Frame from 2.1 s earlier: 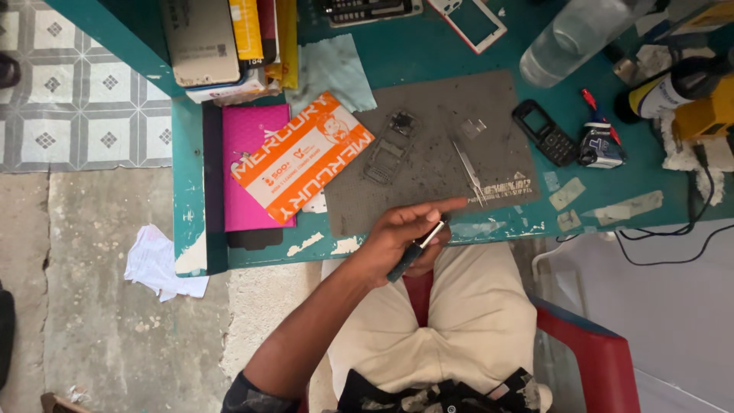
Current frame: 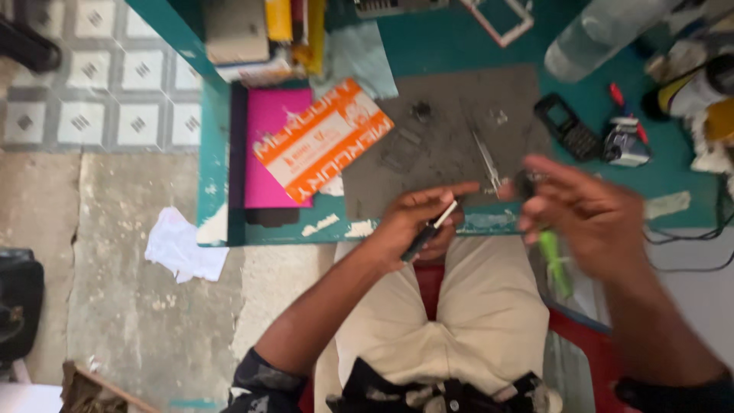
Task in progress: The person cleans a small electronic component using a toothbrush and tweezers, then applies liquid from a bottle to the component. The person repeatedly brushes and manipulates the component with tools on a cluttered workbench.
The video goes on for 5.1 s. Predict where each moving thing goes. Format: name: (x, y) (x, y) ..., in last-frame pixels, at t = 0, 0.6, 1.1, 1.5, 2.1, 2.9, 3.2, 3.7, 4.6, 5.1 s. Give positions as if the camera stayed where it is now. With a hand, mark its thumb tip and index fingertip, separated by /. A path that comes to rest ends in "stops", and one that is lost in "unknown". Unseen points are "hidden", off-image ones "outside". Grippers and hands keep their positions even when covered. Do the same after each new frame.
small phone circuit board with screen: (429, 232) (443, 256) (441, 269) (443, 271) (444, 276) (448, 271) stops
green and black toothbrush: hidden (512, 281) (506, 285) (508, 285) (519, 306) (535, 285) (533, 287) (527, 286) (531, 320) (535, 282)
left hand: (447, 196)/(475, 187) (459, 219)/(481, 206) (459, 231)/(481, 217) (459, 232)/(484, 217) (461, 233)/(484, 217) (468, 229)/(494, 215) (471, 230)/(495, 215) (472, 233)/(497, 215) (471, 230)/(492, 212) (469, 226)/(492, 210)

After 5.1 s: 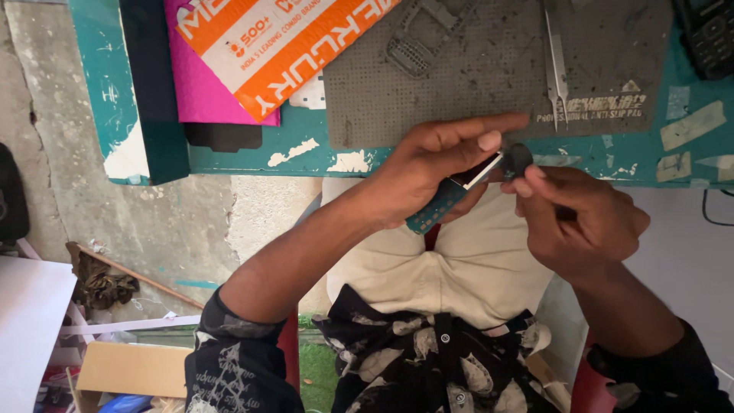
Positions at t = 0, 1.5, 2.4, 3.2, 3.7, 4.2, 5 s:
small phone circuit board with screen: (455, 189) (453, 194) (465, 205) (432, 202) (453, 168) (456, 165) (477, 167)
green and black toothbrush: (552, 213) (554, 223) (534, 261) (631, 168) (643, 160) (648, 158) (668, 160)
left hand: (490, 141)/(522, 119) (492, 144)/(528, 121) (500, 153)/(534, 125) (502, 149)/(542, 162) (489, 104)/(552, 139) (489, 97)/(557, 125) (522, 117)/(572, 121)
right hand: (523, 179)/(533, 170) (524, 188)/(534, 180) (498, 235)/(507, 233) (655, 103)/(664, 87) (674, 102)/(665, 83) (677, 96)/(669, 78) (681, 106)/(677, 64)

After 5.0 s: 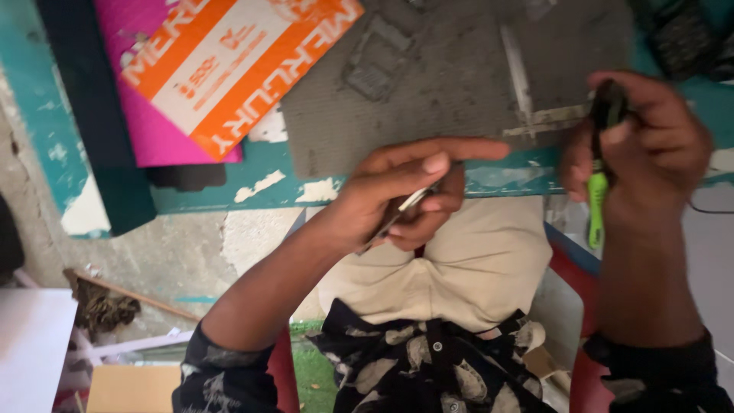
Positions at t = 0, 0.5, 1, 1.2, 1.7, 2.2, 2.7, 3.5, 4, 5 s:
small phone circuit board with screen: (406, 206) (420, 218) (434, 220) (438, 221) (444, 225) (444, 226) (439, 232) (433, 236) (425, 233) (422, 232)
green and black toothbrush: (598, 184) (561, 254) (558, 263) (560, 267) (562, 274) (580, 296) (597, 306) (564, 308) (531, 311) (511, 260)
left hand: (440, 159)/(497, 154) (455, 170)/(500, 170) (471, 186)/(508, 164) (477, 191)/(513, 158) (485, 193)/(514, 168) (487, 195)/(515, 167) (478, 204)/(509, 172) (472, 209)/(502, 173) (460, 200)/(492, 162) (448, 189)/(484, 158)
right hand: (604, 130)/(599, 88) (513, 237)/(532, 213) (515, 241)/(518, 214) (518, 247)/(521, 220) (518, 245)/(522, 218) (549, 245)/(528, 209) (548, 241)/(518, 211) (522, 236)/(507, 201) (504, 242)/(504, 204) (478, 225)/(484, 204)

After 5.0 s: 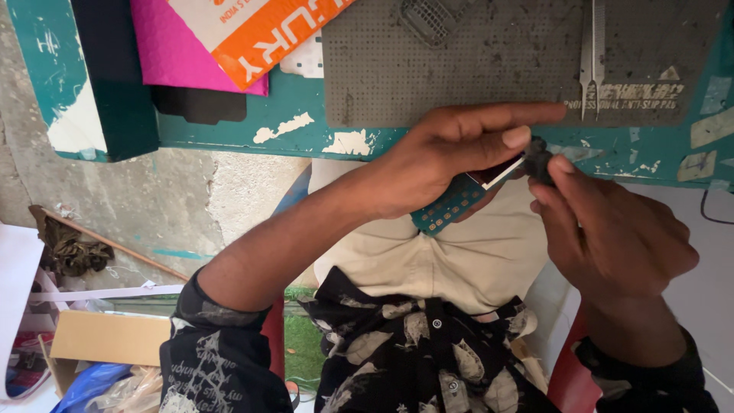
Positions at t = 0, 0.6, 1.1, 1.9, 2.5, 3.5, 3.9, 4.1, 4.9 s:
small phone circuit board with screen: (476, 187) (463, 191) (460, 190) (462, 188) (463, 195) (462, 192) (463, 193) (466, 188) (461, 169)
green and black toothbrush: (573, 224) (552, 219) (589, 235) (550, 225) (534, 239) (556, 224) (551, 225) (555, 211) (553, 205)
left hand: (521, 139)/(558, 113) (507, 141)/(545, 111) (502, 142)/(540, 111) (506, 140)/(541, 110) (508, 144)/(539, 113) (507, 141)/(540, 114) (507, 142)/(541, 113) (502, 140)/(535, 115) (501, 131)/(536, 112)
right hand: (537, 185)/(557, 161) (522, 184)/(527, 168) (571, 180)/(561, 167) (522, 177)/(527, 162) (512, 202)/(505, 196) (522, 180)/(535, 164) (516, 184)/(527, 166) (519, 182)/(525, 164) (525, 177)/(541, 155)

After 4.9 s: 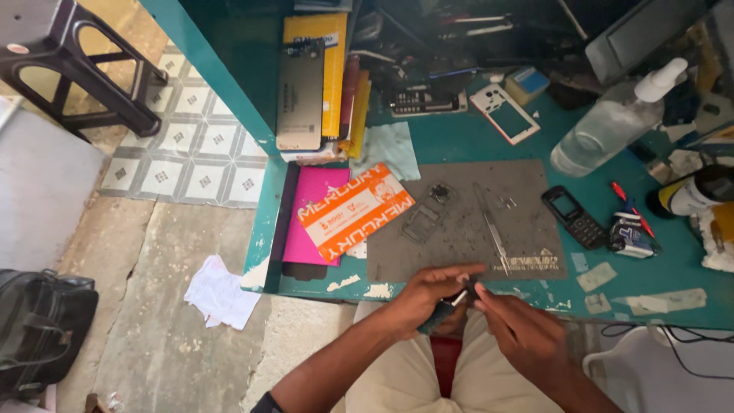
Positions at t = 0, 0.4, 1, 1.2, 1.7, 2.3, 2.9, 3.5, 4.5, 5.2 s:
green and black toothbrush: (502, 321) (499, 323) (496, 326) (513, 356) (517, 345) (517, 353) (518, 351) (519, 351) (504, 352) (502, 383)
right hand: (482, 306)/(481, 287) (476, 307)/(479, 291) (480, 311)/(474, 293) (498, 316)/(486, 297) (500, 311)/(502, 286) (499, 310)/(499, 285) (495, 309)/(497, 284) (494, 311)/(500, 287) (488, 314)/(489, 289) (486, 330)/(476, 309)

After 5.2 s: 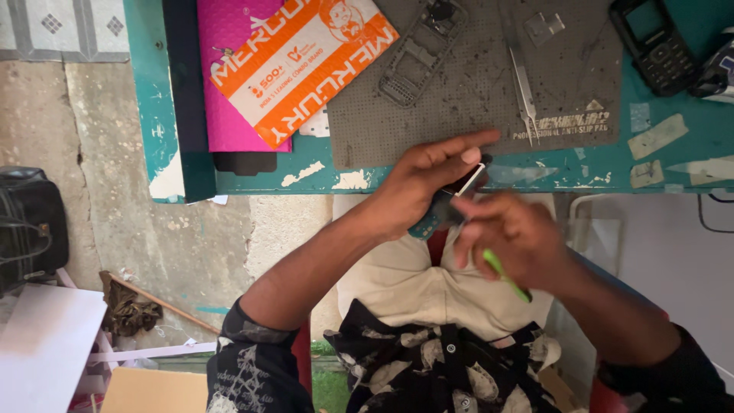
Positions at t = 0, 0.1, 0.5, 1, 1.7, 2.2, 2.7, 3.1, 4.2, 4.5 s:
small phone circuit board with screen: (447, 197) (445, 199) (442, 197) (443, 194) (434, 189) (438, 221) (438, 230) (440, 201) (433, 193) (438, 203)
green and black toothbrush: (491, 259) (496, 259) (556, 198) (560, 71) (560, 38) stops
metal tweezers: (522, 78) (522, 78) (522, 78) (522, 78) (516, 45) outside (730, 122) (692, 99) (646, 96) (641, 167)
left hand: (470, 158)/(495, 137) (472, 156)/(496, 136) (471, 155)/(502, 136) (471, 154)/(504, 135) (466, 147)/(500, 133) (477, 176)/(523, 154) (482, 181)/(531, 159) (461, 148)/(512, 139) (454, 147)/(477, 142) (461, 153)/(481, 148)
right hand: (482, 222)/(471, 197) (485, 230)/(478, 200) (547, 155)/(555, 120) (572, 151)/(605, 90) (541, 80)/(550, 66) (690, 112)/(672, 76) (653, 130)/(691, 52) (608, 115)/(642, 58) (568, 116)/(604, 83) (561, 170)/(606, 148)

